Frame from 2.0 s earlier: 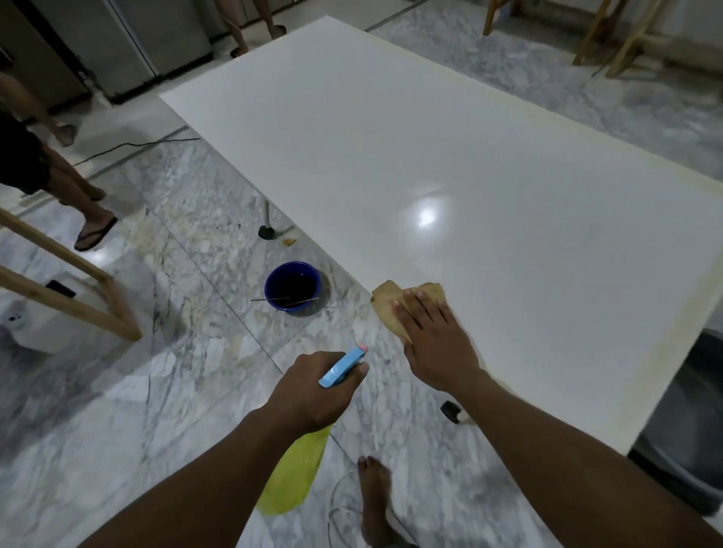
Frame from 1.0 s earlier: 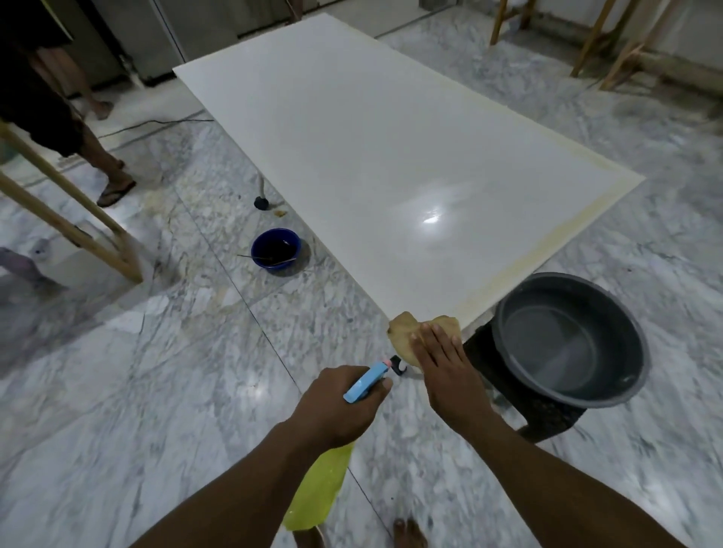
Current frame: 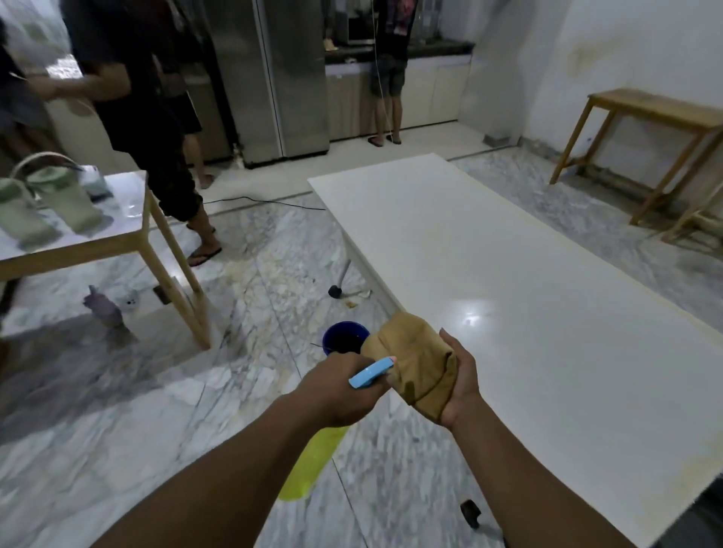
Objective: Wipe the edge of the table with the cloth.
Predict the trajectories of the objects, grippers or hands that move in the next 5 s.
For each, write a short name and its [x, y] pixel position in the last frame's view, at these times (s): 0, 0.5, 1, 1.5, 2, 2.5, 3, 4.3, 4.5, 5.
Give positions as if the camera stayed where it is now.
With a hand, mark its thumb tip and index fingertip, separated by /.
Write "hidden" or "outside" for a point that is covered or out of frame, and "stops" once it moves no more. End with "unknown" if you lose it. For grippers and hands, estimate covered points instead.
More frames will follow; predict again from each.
yellow spray bottle with blue trigger: [327, 436] [302, 260] [278, 196] [254, 197] [264, 204] [276, 223] [315, 260] [438, 514] outside outside
tan cloth: [416, 362] [358, 227] [330, 192] [298, 171] [307, 179] [324, 200] [359, 246] [510, 441] [546, 482] [575, 528]
left hand: [394, 373]/[372, 393] [342, 228]/[324, 240] [305, 173]/[295, 181] [278, 179]/[268, 190] [286, 186]/[277, 197] [301, 204]/[290, 214] [341, 238]/[332, 246] [494, 449]/[467, 468] [553, 512]/[526, 532] outside
right hand: [439, 332]/[402, 341] [373, 207]/[350, 218] [330, 175]/[324, 189] [303, 180]/[304, 177] [312, 189]/[308, 181] [328, 217]/[322, 201] [361, 270]/[357, 249] [535, 506]/[509, 449] [569, 540]/[541, 494] outside/[573, 544]

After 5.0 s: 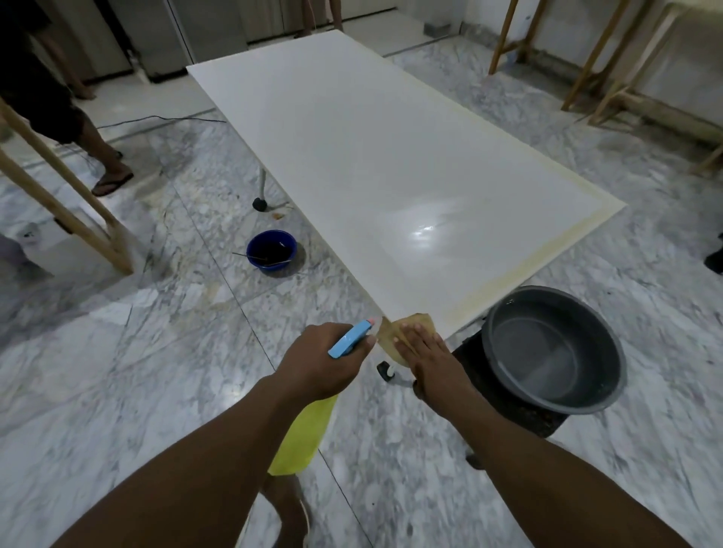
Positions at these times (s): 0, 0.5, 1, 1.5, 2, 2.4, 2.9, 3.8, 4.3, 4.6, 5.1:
yellow spray bottle with blue trigger: [314, 409] [314, 323] [359, 206] [442, 177] [501, 163] [519, 159] [511, 174] [364, 246] [349, 257] [390, 226] [505, 190]
tan cloth: [403, 334] [458, 322] [478, 213] [540, 189] [618, 179] [607, 192] [601, 199] [457, 296] [422, 315] [496, 271] [606, 221]
left hand: [371, 332]/[348, 357] [379, 260]/[361, 281] [443, 170]/[410, 185] [522, 159]/[491, 159] [568, 142]/[538, 151] [584, 140]/[555, 156] [574, 158]/[551, 169] [435, 237]/[412, 243] [423, 252]/[401, 259] [470, 228]/[443, 229] [577, 180]/[548, 182]
right hand: [421, 386]/[401, 346] [477, 308]/[437, 294] [536, 200]/[470, 181] [584, 177]/[542, 168] [635, 158]/[612, 174] [589, 191]/[613, 193] [581, 204]/[603, 202] [430, 304]/[459, 298] [439, 310]/[439, 303] [551, 274]/[509, 247] [631, 206]/[610, 212]

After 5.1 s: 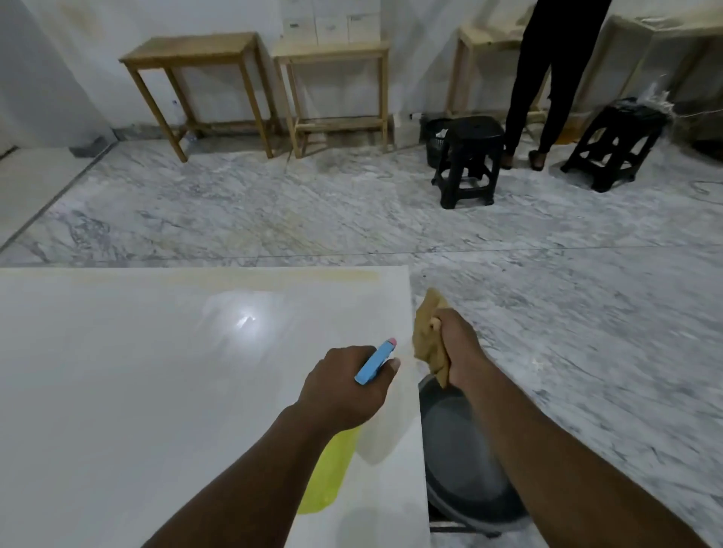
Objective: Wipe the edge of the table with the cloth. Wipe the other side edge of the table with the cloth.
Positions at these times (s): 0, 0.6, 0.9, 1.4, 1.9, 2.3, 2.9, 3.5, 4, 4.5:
yellow spray bottle with blue trigger: [341, 437] [336, 368] [336, 381] [305, 527] outside outside outside outside outside outside
tan cloth: [430, 333] [387, 275] [393, 287] [402, 393] outside outside outside outside outside outside
left hand: [394, 357]/[372, 382] [371, 305]/[359, 324] [373, 314]/[361, 334] [362, 431]/[344, 447] outside outside outside outside outside outside
right hand: [437, 311]/[422, 318] [389, 278]/[391, 267] [391, 294]/[396, 278] [396, 403]/[412, 381] outside outside outside outside outside outside

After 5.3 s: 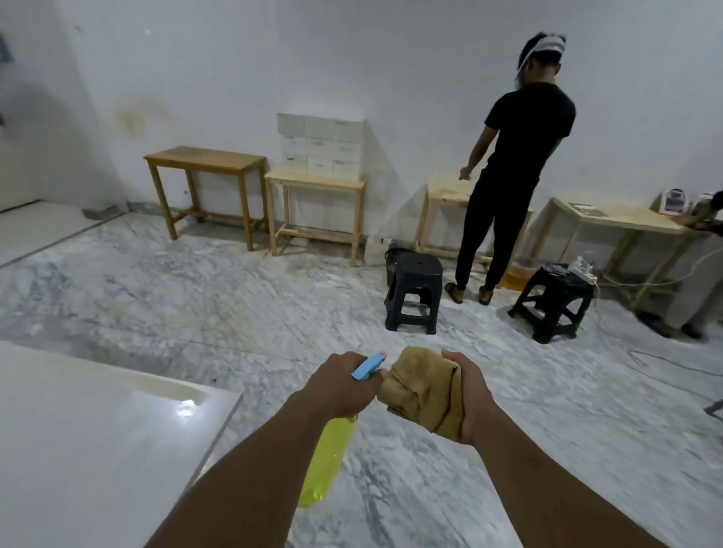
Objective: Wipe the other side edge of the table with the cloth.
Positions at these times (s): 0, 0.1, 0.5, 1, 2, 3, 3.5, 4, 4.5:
yellow spray bottle with blue trigger: [338, 429] [338, 412] [334, 341] [255, 295] [107, 241] outside outside outside outside
tan cloth: [425, 390] [418, 370] [386, 285] [290, 254] [110, 216] outside outside outside outside
left hand: [383, 369]/[373, 379] [377, 359]/[368, 368] [355, 293]/[346, 307] [261, 258]/[257, 272] [100, 216]/[102, 225] outside outside outside outside
right hand: [442, 353]/[407, 365] [433, 334]/[400, 346] [391, 258]/[371, 272] [288, 233]/[273, 250] [99, 199]/[89, 218] outside outside outside outside

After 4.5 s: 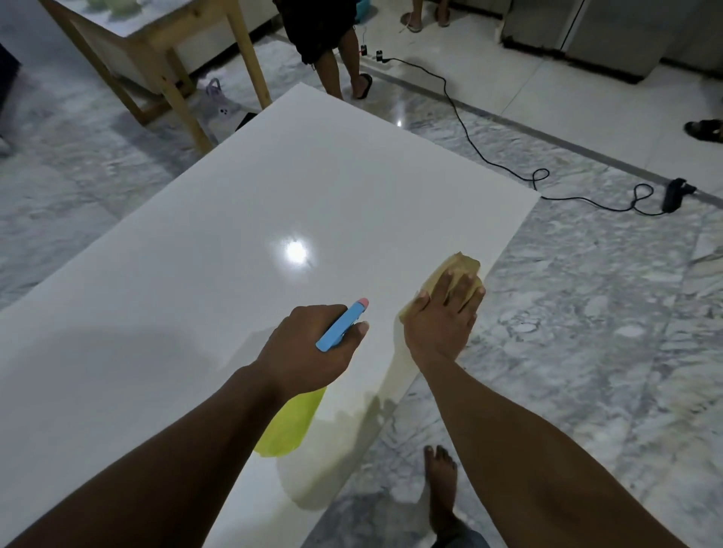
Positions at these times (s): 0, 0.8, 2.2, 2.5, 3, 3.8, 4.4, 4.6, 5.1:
yellow spray bottle with blue trigger: [300, 399] [237, 529] [315, 345] [218, 478] outside outside outside outside outside
tan cloth: [448, 280] [399, 397] [439, 236] [379, 326] [276, 486] outside outside outside outside
left hand: [362, 319]/[334, 344] [328, 445]/[299, 462] [362, 268]/[341, 294] [279, 375]/[253, 404] outside outside outside outside outside
right hand: [426, 296]/[451, 280] [416, 373]/[391, 375] [435, 254]/[433, 235] [372, 355]/[374, 319] [265, 526]/[274, 472] outside outside outside outside

